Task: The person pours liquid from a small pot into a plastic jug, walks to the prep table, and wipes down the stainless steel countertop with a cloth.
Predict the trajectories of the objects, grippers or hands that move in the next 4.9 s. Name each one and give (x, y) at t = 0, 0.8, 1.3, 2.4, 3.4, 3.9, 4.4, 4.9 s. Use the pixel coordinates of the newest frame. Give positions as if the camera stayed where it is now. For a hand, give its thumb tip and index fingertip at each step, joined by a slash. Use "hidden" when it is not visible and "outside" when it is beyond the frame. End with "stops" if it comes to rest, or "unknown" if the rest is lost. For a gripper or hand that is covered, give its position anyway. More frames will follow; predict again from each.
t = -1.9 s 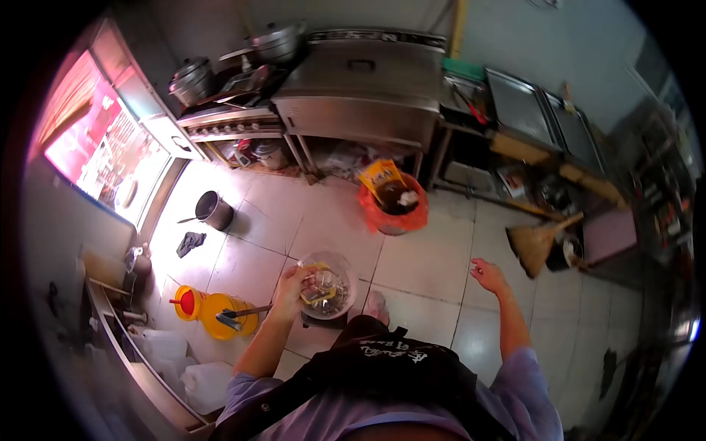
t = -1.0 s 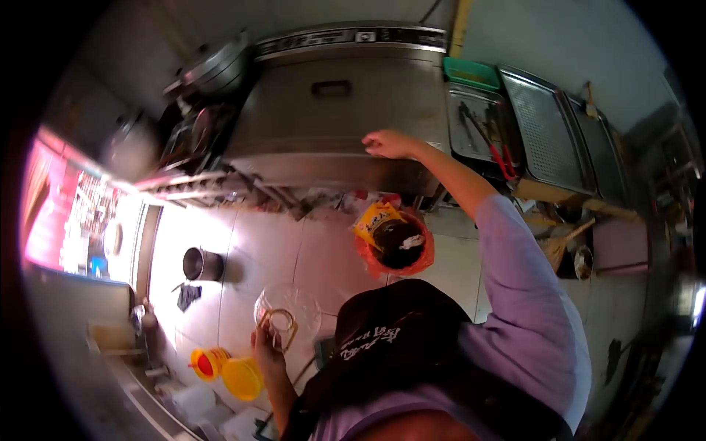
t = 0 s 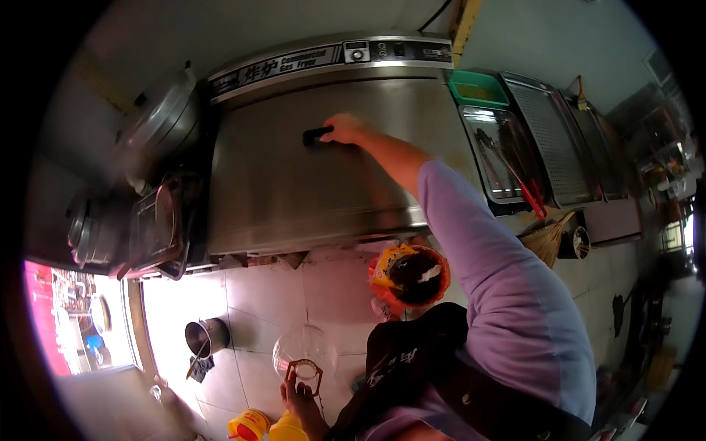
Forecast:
large clear plastic jug with yellow handle: (304, 359) (359, 328) (395, 321) (425, 314) (432, 288) (393, 279) (352, 226) (367, 127)
steel fryer lid with black handle: (327, 152) (423, 129) (548, 143) (553, 151) (555, 161) stops
left hand: (290, 378)/(288, 380) (328, 356)/(328, 355) (360, 337)/(362, 336) (387, 336)/(386, 333) (391, 237)/(397, 231) (318, 279)/(307, 259) (307, 320)/(298, 302) (350, 168)/(297, 128)
right hand: (321, 140)/(324, 126) (433, 106)/(432, 98) (569, 137)/(567, 134) (563, 147)/(563, 145) (534, 159)/(523, 126) (402, 182)/(401, 176) (428, 141)/(427, 148) (434, 150)/(432, 154)

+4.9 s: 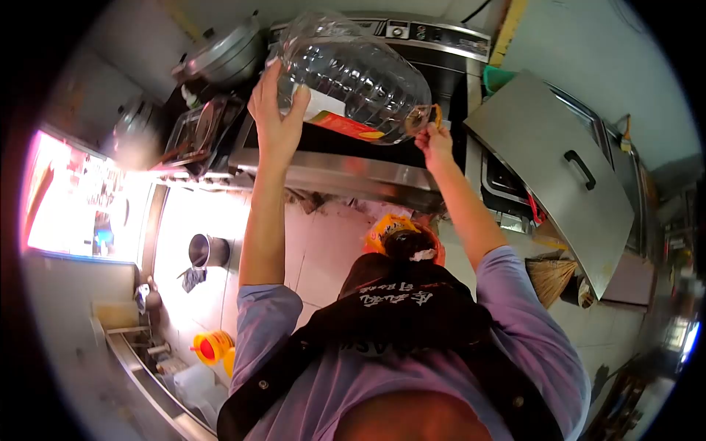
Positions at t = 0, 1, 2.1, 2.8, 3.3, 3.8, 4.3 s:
large clear plastic jug with yellow handle: (353, 80) (452, 57) (450, 63) (461, 77) (436, 88) (405, 87) (396, 89)
left hand: (306, 92)/(280, 64) (503, 40)/(515, 9) (493, 30)/(502, 7) (476, 45)/(471, 16) (440, 83)/(433, 54) (393, 92)/(394, 66) (374, 96)/(373, 73)
right hand: (430, 122)/(427, 126) (417, 119)/(421, 120) (420, 124)/(423, 122) (440, 130)/(436, 133) (429, 157)/(431, 153) (423, 160)/(425, 161) (422, 161)/(422, 158)

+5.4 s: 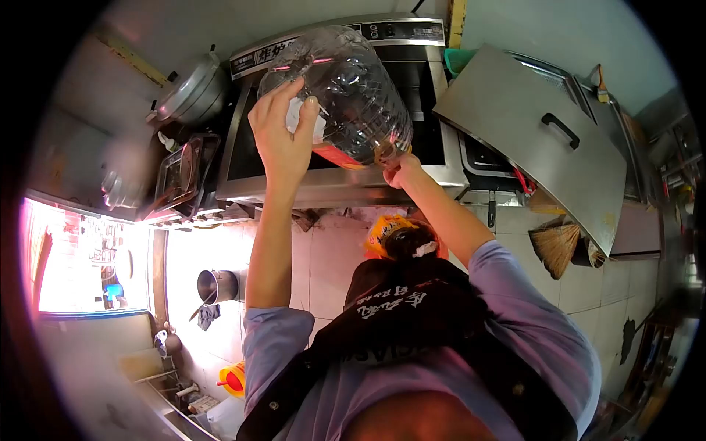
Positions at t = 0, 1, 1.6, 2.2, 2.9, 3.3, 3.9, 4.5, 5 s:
large clear plastic jug with yellow handle: (338, 97) (342, 88) (344, 99) (340, 97) (335, 101) (328, 102) (332, 104) (325, 110) (331, 106)
left hand: (311, 101)/(300, 81) (348, 101)/(323, 72) (347, 110)/(328, 80) (343, 110)/(318, 81) (332, 120)/(309, 91) (327, 120)/(301, 91) (327, 127)/(303, 97) (319, 133)/(289, 106) (330, 133)/(304, 104)

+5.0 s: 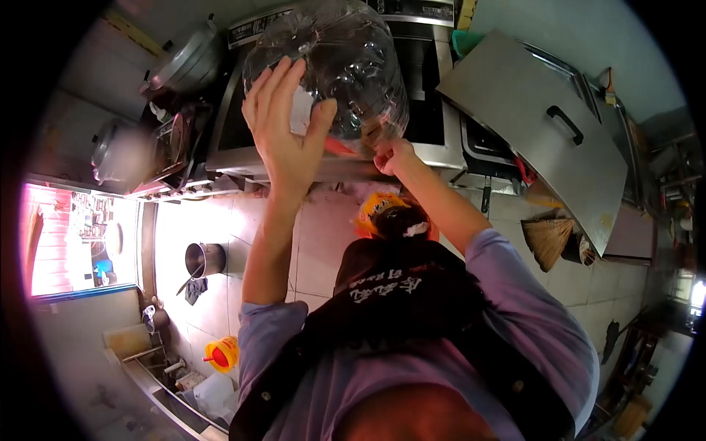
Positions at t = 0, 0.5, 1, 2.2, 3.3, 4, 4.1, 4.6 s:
large clear plastic jug with yellow handle: (331, 75) (322, 75) (311, 81) (297, 164) (284, 282) (266, 265) (259, 263) (251, 293)
steel fryer lid with black handle: (549, 133) (549, 133) (549, 133) (549, 133) (537, 119) (416, 77) (374, 78) (281, 93)
left hand: (329, 101)/(303, 67) (307, 102)/(280, 71) (285, 120)/(261, 89) (255, 204)/(261, 190) (265, 278)/(265, 282) (248, 280)/(250, 281) (243, 284)/(246, 284) (233, 296)/(236, 296)
right hand: (384, 145)/(384, 142) (384, 142)/(386, 139) (383, 139)/(386, 137) (307, 136)/(309, 122) (554, 114)/(562, 118) (445, 55)/(458, 49) (404, 57)/(417, 49) (302, 82)/(310, 73)

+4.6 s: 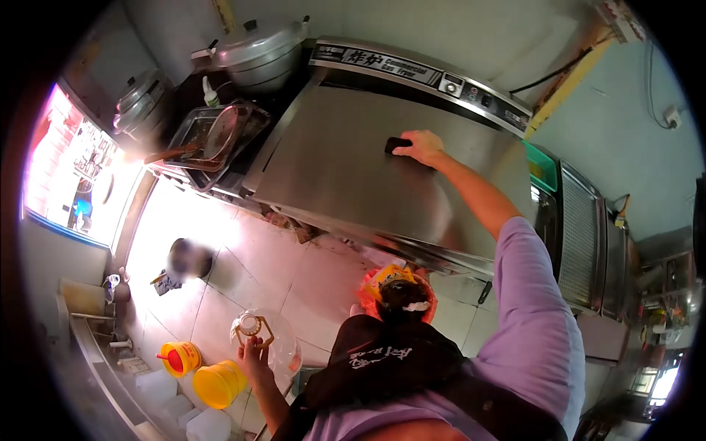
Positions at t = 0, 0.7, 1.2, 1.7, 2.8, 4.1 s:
large clear plastic jug with yellow handle: (268, 343) (260, 310) (266, 323) (263, 306) (272, 309) outside
steel fryer lid with black handle: (388, 163) (377, 153) (385, 152) (381, 154) (368, 150) (368, 150)
left hand: (248, 340)/(249, 340) (241, 332)/(243, 332) (242, 328)/(244, 327) (242, 329)/(242, 329) (239, 318)/(241, 314) outside
right hand: (396, 152)/(403, 144) (379, 138)/(387, 130) (381, 141)/(388, 131) (380, 141)/(387, 134) (355, 272)/(363, 236) outside

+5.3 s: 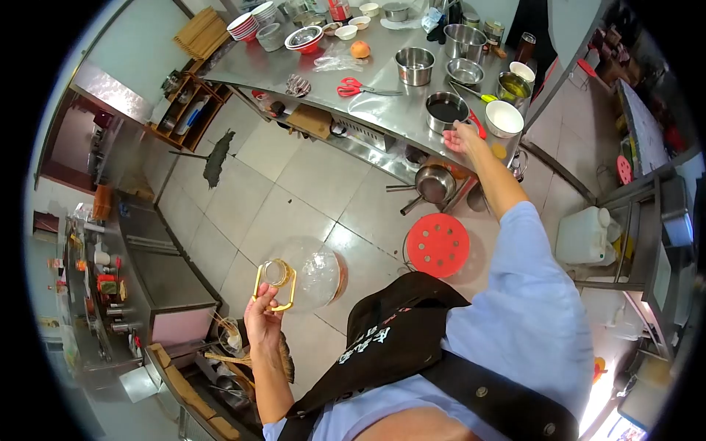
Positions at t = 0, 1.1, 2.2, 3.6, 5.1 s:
large clear plastic jug with yellow handle: (302, 273) (327, 215) (516, 327) (642, 376) (636, 416)
small steel pot of dark liquid: (446, 112) (447, 117) (586, 399) (613, 439) outside
left hand: (267, 294)/(265, 286) (294, 219)/(295, 211) (510, 305)/(517, 297) (657, 359)/(655, 359) (644, 409)/(643, 408)
right hand: (454, 122)/(450, 128) (465, 133)/(465, 135) (565, 383)/(561, 382) outside outside

